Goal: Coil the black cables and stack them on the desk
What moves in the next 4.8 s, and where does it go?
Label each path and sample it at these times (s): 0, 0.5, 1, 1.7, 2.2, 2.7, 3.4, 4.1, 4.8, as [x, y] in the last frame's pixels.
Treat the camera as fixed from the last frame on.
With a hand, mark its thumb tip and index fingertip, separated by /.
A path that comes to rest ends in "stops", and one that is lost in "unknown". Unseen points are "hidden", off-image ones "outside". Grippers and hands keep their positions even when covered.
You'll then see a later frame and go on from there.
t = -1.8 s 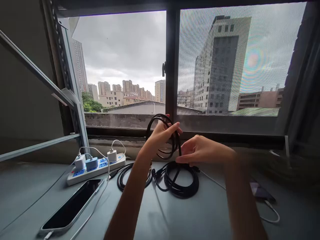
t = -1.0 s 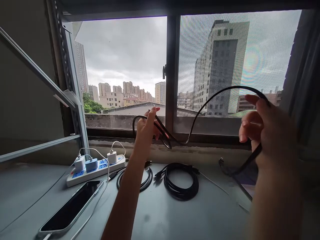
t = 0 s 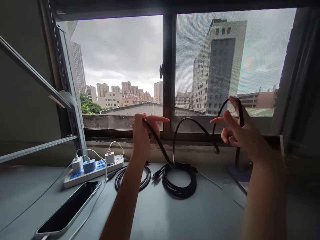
black HDMI cable: [198, 130] [184, 149] [178, 147] [187, 152] [194, 134] [192, 141] [207, 126] [197, 117] [182, 135]
left hand: [145, 110]/[168, 123] [179, 118]/[189, 124] [176, 117]/[186, 125] [187, 130]/[188, 136] [184, 131]/[180, 122] [181, 123]/[168, 137] [196, 140]/[200, 161] [188, 130]/[188, 128] [167, 129]/[172, 130]
right hand: [222, 111]/[228, 99] [182, 153]/[179, 124] [190, 132]/[192, 132] [192, 130]/[192, 128] [199, 117]/[201, 109] [194, 122]/[195, 114] [214, 110]/[214, 103] [216, 115]/[224, 100] [192, 121]/[190, 118]

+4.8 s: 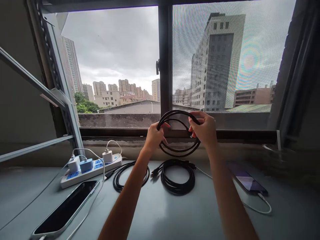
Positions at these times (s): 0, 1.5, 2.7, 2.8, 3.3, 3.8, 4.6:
black HDMI cable: [179, 133] [183, 137] [180, 131] [180, 131] [182, 133] [178, 147] [178, 171]
left hand: [164, 127]/[170, 127] [174, 116]/[163, 133] [160, 112]/[153, 131] [160, 112]/[153, 131] [163, 114]/[159, 133] [171, 126]/[167, 138] [172, 162]/[169, 159]
right hand: [189, 118]/[188, 115] [183, 119]/[180, 116] [183, 116]/[189, 125] [183, 116]/[188, 124] [183, 117]/[180, 118] [185, 136]/[181, 128] [185, 162]/[186, 162]

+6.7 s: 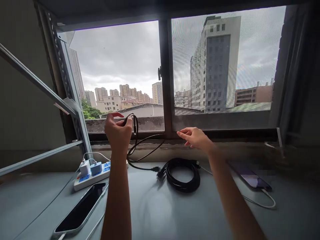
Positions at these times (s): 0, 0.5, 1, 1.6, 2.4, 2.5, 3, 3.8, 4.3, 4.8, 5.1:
black HDMI cable: [138, 143] [158, 127] [177, 118] [177, 126] [192, 141] [192, 138] [186, 132] [178, 140] [180, 152] [193, 135] [189, 130]
left hand: [130, 119]/[123, 117] [149, 109]/[147, 117] [159, 108]/[156, 119] [124, 115]/[119, 121] [154, 121]/[151, 112] [160, 122]/[155, 112] [174, 115]/[167, 103] [164, 110]/[162, 125] [174, 116]/[148, 97] [179, 122]/[176, 113] [166, 117]/[164, 125]
right hand: [177, 133]/[180, 133] [171, 127]/[170, 125] [191, 112]/[199, 109] [238, 109]/[245, 94] [226, 95]/[215, 100] [207, 100]/[205, 94] [173, 126]/[171, 112] [189, 115]/[181, 106] [183, 126]/[179, 115] [181, 120]/[179, 110] [184, 113]/[181, 106]

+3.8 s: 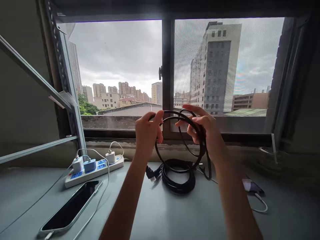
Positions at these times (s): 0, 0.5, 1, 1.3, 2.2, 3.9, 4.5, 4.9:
black HDMI cable: [179, 140] [183, 151] [184, 136] [179, 131] [189, 129] [192, 123] [177, 127] [181, 133]
left hand: [164, 110]/[161, 125] [174, 117]/[149, 96] [178, 123]/[177, 114] [166, 117]/[163, 125] [176, 122]/[164, 136] [185, 136]/[187, 135] [164, 116]/[168, 121] [168, 114]/[159, 133]
right hand: [190, 116]/[181, 107] [183, 127]/[179, 115] [181, 121]/[180, 110] [185, 114]/[182, 107] [194, 118]/[198, 96] [193, 118]/[188, 113] [187, 117]/[191, 109] [190, 118]/[193, 110]

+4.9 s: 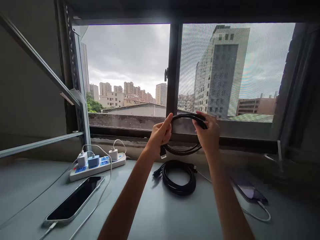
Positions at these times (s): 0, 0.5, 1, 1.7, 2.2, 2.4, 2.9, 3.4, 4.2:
black HDMI cable: [185, 134] [180, 131] [182, 129] [189, 132] [183, 150] [182, 154] [180, 174] stops
left hand: [173, 114]/[163, 133] [163, 111]/[154, 130] [161, 109]/[152, 130] [161, 107]/[160, 132] [177, 129]/[172, 141] [177, 137]/[174, 145] [176, 162]/[173, 158] [177, 164]/[174, 160] [163, 158]/[164, 164]
right hand: [194, 120]/[197, 112] [187, 121]/[193, 131] [189, 115]/[187, 128] [204, 115]/[192, 143] [189, 141]/[187, 128] [188, 144]/[182, 138] [183, 161]/[183, 160] [177, 164]/[178, 161] [188, 162]/[189, 161]

